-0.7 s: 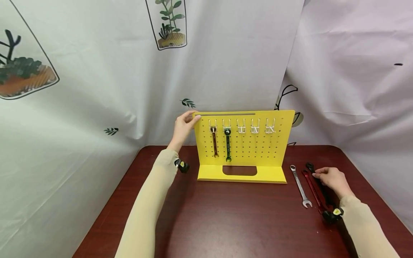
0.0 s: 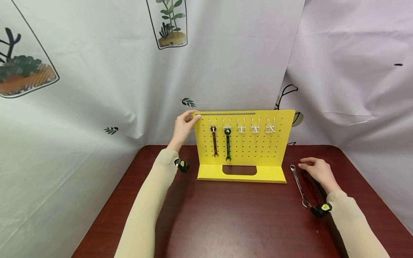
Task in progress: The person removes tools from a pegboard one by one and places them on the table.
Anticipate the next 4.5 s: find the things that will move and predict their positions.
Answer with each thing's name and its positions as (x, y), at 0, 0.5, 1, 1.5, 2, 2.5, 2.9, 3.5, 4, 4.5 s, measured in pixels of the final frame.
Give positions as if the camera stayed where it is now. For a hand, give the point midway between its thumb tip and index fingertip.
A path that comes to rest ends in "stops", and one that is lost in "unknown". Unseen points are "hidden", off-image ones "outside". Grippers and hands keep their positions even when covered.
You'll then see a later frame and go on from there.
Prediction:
right hand: (300, 164) (278, 158) (255, 154) (237, 151) (227, 148) (224, 147) (223, 147) (223, 147) (223, 148) (221, 149)

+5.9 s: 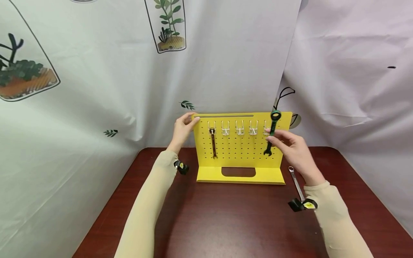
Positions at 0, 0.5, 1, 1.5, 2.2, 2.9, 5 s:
green combination wrench: (272, 133) (305, 131) (332, 131) (339, 139) (342, 155) (338, 171) (335, 194)
right hand: (266, 136) (300, 133) (327, 133) (336, 141) (342, 154) (339, 170) (333, 192)

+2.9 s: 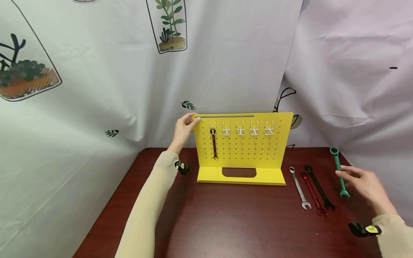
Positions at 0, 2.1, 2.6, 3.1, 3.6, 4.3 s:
green combination wrench: (339, 172) (337, 195) stops
right hand: (340, 171) (335, 193) (334, 195) (335, 190) (319, 174) (279, 162)

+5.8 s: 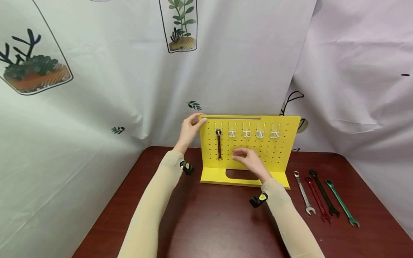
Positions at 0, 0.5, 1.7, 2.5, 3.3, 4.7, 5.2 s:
gold combination wrench: (219, 145) (219, 145) (218, 147) (220, 147) (221, 150) (258, 147) (291, 146)
right hand: (230, 155) (223, 153) (215, 147) (216, 142) (217, 145) (256, 142) (291, 142)

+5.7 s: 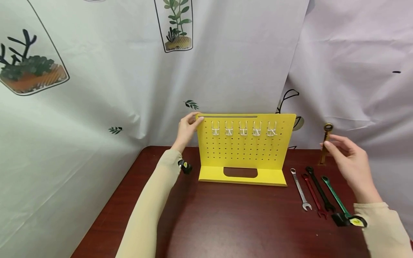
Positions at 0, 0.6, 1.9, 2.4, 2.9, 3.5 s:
gold combination wrench: (325, 144) (364, 157) (373, 190) (371, 192) (369, 195) (368, 197)
right hand: (326, 141) (368, 148) (376, 179) unknown

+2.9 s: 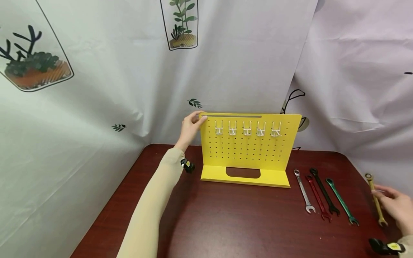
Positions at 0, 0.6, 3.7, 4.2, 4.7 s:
gold combination wrench: (376, 199) (375, 201) (374, 211) stops
right hand: (372, 190) (380, 193) (376, 203) (376, 202) (374, 197)

